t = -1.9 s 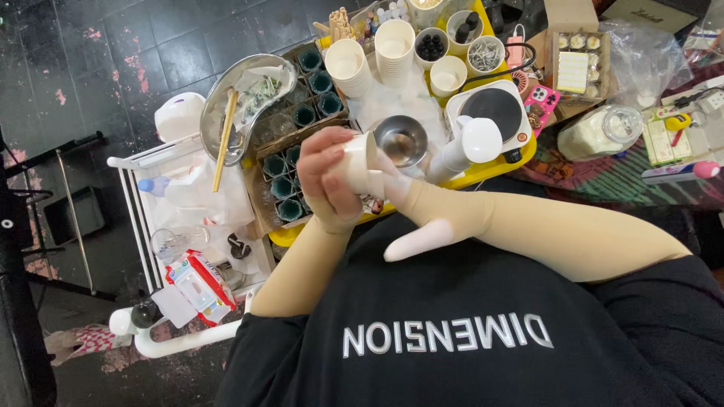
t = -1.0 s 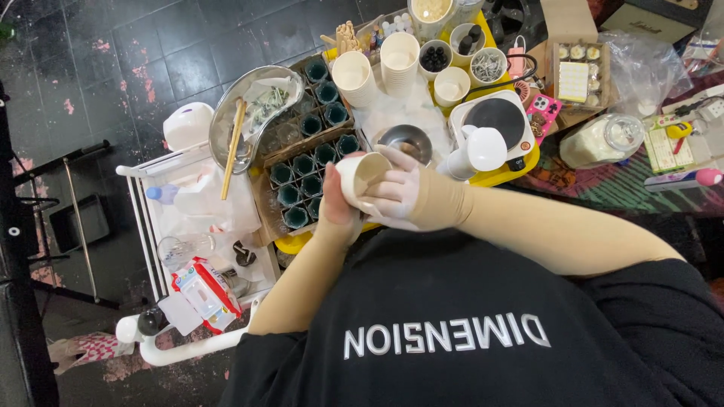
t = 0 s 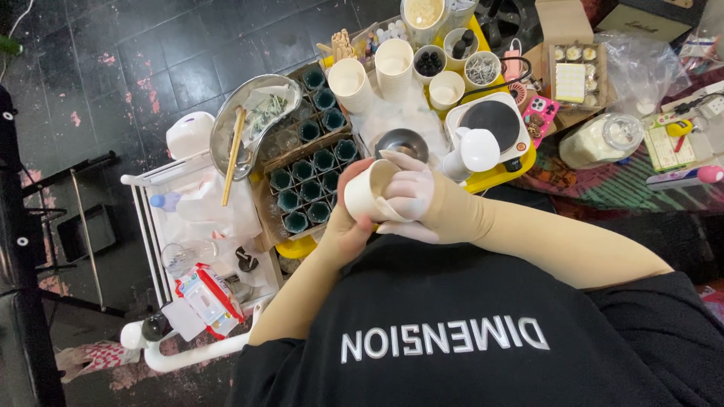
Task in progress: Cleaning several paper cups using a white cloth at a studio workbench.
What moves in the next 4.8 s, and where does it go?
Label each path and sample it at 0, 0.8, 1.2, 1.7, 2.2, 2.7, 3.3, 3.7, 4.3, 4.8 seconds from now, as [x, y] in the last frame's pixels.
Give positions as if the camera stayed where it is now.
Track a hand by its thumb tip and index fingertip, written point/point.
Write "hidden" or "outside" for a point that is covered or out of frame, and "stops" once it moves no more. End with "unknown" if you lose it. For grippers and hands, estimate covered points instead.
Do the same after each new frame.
white paper cup: [371, 192] [396, 216] [386, 200] [380, 183] [371, 146] [358, 76] [344, 75] stops
white paper cup: [394, 58] [394, 58] [394, 58] [394, 58] [394, 58] [394, 58] [411, 61] [425, 61] [466, 96] [459, 102]
white cloth: [388, 199] [399, 174] [379, 158] [371, 149] [432, 197] [541, 193] [530, 202] hidden hidden hidden
left hand: [363, 219]/[367, 158] [377, 228]/[372, 196] [381, 221]/[380, 218] [379, 205]/[388, 192] [359, 177]/[365, 176] [365, 100]/[363, 89] [399, 92]/[406, 88] [421, 97]/[416, 97] [442, 132]/[457, 97] [447, 133]/[450, 87]
right hand: [385, 235]/[382, 215] [396, 212]/[389, 182] [413, 197]/[388, 170] [393, 204]/[369, 152] [438, 169]/[411, 184] [569, 167]/[534, 161] [532, 183]/[526, 180] [470, 200]/[493, 127] [446, 189]/[451, 140] [447, 190]/[460, 129]

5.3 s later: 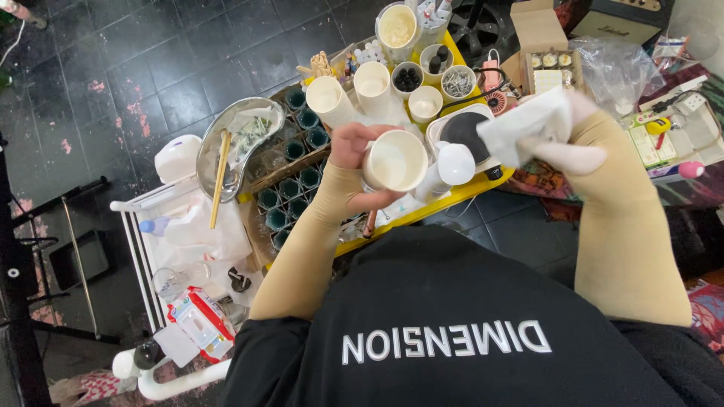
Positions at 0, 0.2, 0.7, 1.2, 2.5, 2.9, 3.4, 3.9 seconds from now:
white paper cup: [396, 161] [391, 184] [338, 201] [362, 207] [387, 216] [387, 204] [376, 235] [407, 209]
white cloth: [525, 128] [467, 158] [382, 178] [372, 201] [417, 207] [398, 203] [400, 218] [429, 160]
left hand: [405, 193]/[375, 131] [396, 212]/[392, 154] [343, 217]/[338, 162] [327, 165]/[365, 163] [394, 240]/[368, 178] [367, 212]/[383, 159] [361, 209]/[399, 159] [399, 230]/[408, 220]
right hand: [525, 143]/[516, 112] [473, 169]/[468, 161] [397, 223]/[365, 209] [390, 246]/[374, 214] [410, 249]/[391, 223] [409, 246]/[397, 220] [405, 263]/[393, 254] [432, 181]/[411, 161]

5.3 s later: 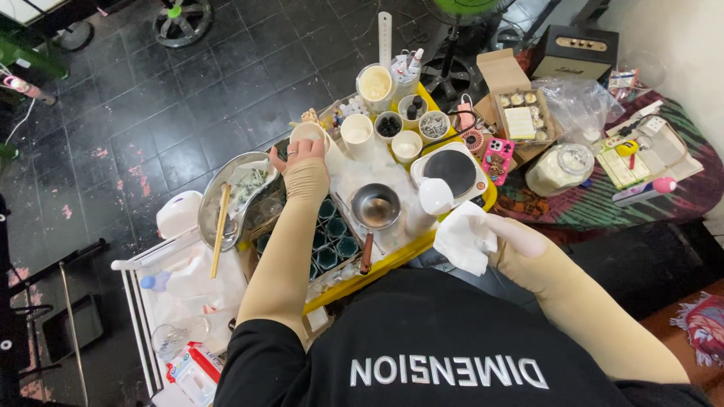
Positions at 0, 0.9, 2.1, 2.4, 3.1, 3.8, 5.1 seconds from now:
white paper cup: [356, 130] [364, 121] [405, 150] [386, 154] [351, 215] [342, 219] [346, 224]
white cloth: [465, 237] [478, 237] hidden hidden [376, 232] [353, 240] [365, 232]
white spray bottle: [429, 203] [429, 203] [409, 196] [419, 196] [424, 185] stops
left hand: [319, 166]/[320, 148] [374, 147]/[368, 142] [397, 161]/[411, 134] [396, 167]/[376, 125] [344, 228]/[356, 184] [299, 232]/[339, 193] [325, 220]/[341, 203]
right hand: [484, 215]/[453, 217] [471, 221]/[458, 225] [403, 218]/[404, 181] [422, 232]/[425, 163] [386, 240]/[364, 234] [359, 274]/[326, 236] [374, 262]/[357, 250]

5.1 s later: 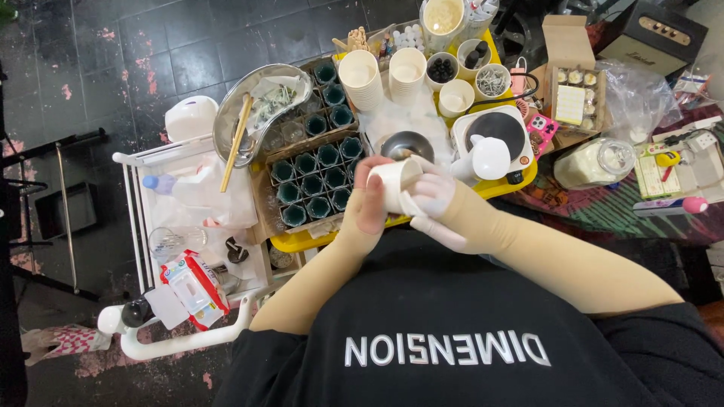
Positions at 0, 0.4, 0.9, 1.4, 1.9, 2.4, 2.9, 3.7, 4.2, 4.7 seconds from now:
white paper cup: [394, 185] [406, 185] [403, 181] [396, 196] [408, 208] [407, 175] [427, 203] [375, 60] stops
white paper cup: [407, 66] [407, 66] [407, 66] [407, 66] [407, 66] [407, 66] [407, 66] [407, 66] [419, 68] [430, 58]
white cloth: [412, 198] [435, 181] [430, 186] [426, 184] [412, 194] [423, 189] [412, 172] [426, 204] [423, 208] [432, 210]
left hand: [373, 176]/[389, 162] [418, 219]/[389, 177] [400, 202]/[407, 174] [406, 217]/[390, 155] [424, 229]/[397, 196] [407, 206]/[414, 199] [414, 223]/[429, 229] [368, 93]/[369, 89] [407, 107]/[423, 73] [427, 89]/[424, 87]
right hand: [414, 231]/[400, 215] [424, 196]/[404, 194] [422, 214]/[399, 203] [419, 210]/[415, 196] [420, 211]/[409, 202] [432, 210]/[419, 181] [441, 172]/[416, 171] [440, 187]/[417, 192] [437, 190]/[413, 196] [438, 201]/[420, 207]

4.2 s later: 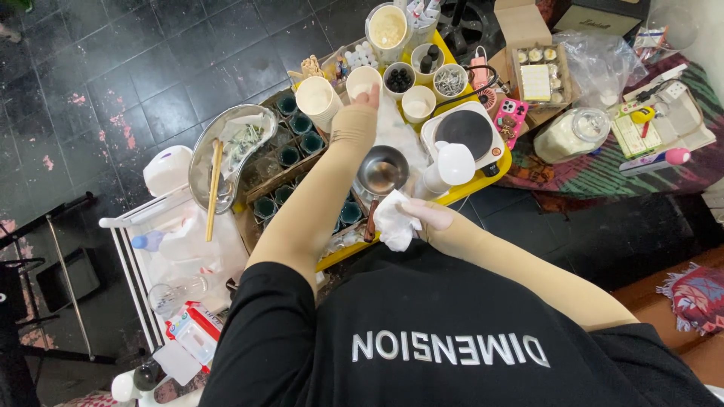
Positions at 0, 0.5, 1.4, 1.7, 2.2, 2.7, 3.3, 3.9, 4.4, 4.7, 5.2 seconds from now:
white paper cup: [363, 84] [368, 75] [416, 118] [423, 112] [417, 109] [387, 176] [360, 217] [348, 202] [351, 197] [350, 209] [347, 194]
white cloth: [395, 220] [401, 223] hidden hidden hidden [518, 166] [384, 207] [376, 200] [373, 198] [361, 218] [377, 196]
white spray bottle: [446, 170] [446, 170] [437, 176] [434, 178] [432, 175] [438, 163] stops
left hand: [364, 120]/[372, 84] [377, 101]/[374, 100] [413, 134]/[430, 109] [427, 128]/[446, 116] [424, 129]/[436, 111] [404, 205]/[368, 121] [363, 233]/[380, 175] [338, 211]/[348, 171] [320, 173]/[352, 167] [316, 166]/[352, 173] [362, 220]/[340, 163]
right hand: [404, 201]/[383, 210] [404, 214]/[390, 222] [437, 210]/[440, 134] [426, 197]/[429, 147] [428, 200]/[431, 142] [520, 185]/[515, 127] [391, 220]/[377, 213] [378, 257]/[354, 208] [372, 258]/[358, 216] [368, 263]/[357, 229] [369, 225]/[360, 210]

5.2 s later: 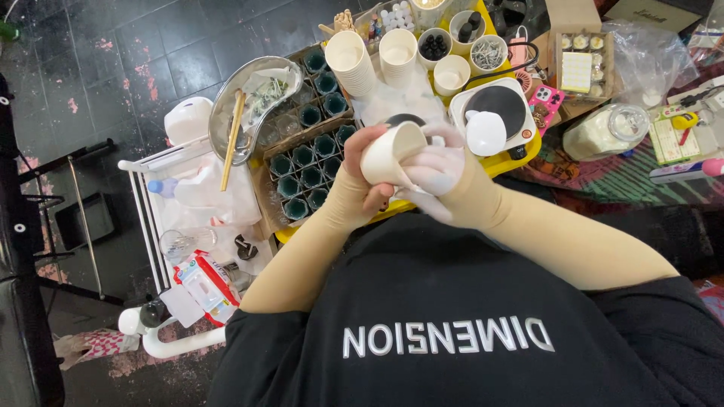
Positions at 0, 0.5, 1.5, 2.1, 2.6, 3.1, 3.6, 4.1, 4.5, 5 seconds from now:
white paper cup: [391, 155] [402, 184] [405, 162] [427, 181] [434, 191] [339, 47] [344, 51] [349, 55] stops
white paper cup: [398, 47] [398, 47] [398, 47] [398, 47] [398, 47] [398, 47] [398, 47] [409, 51] [443, 60] [485, 81]
white cloth: [413, 167] [415, 182] [421, 139] [423, 144] [418, 156] [457, 204] [501, 205] [510, 177] hidden hidden
white spray bottle: [480, 137] [480, 137] [480, 137] [480, 137] [480, 137] [480, 137] [480, 137] [480, 137] [478, 139] [467, 151]
left hand: [396, 189]/[380, 129] [383, 174]/[417, 153] [416, 184]/[408, 184] [446, 216]/[442, 186] [418, 196]/[435, 209] [352, 68]/[352, 63] [388, 70]/[366, 43] [405, 87]/[409, 79] [429, 91]/[428, 88] [456, 106]/[480, 92]
right hand: [400, 196]/[393, 180] [423, 220]/[416, 206] [428, 180]/[418, 141] [439, 161]/[416, 157] [454, 165]/[420, 158] [472, 206]/[448, 202] [518, 196]/[499, 207] [495, 176]/[499, 143] [459, 170]/[484, 101] [451, 172]/[465, 133]

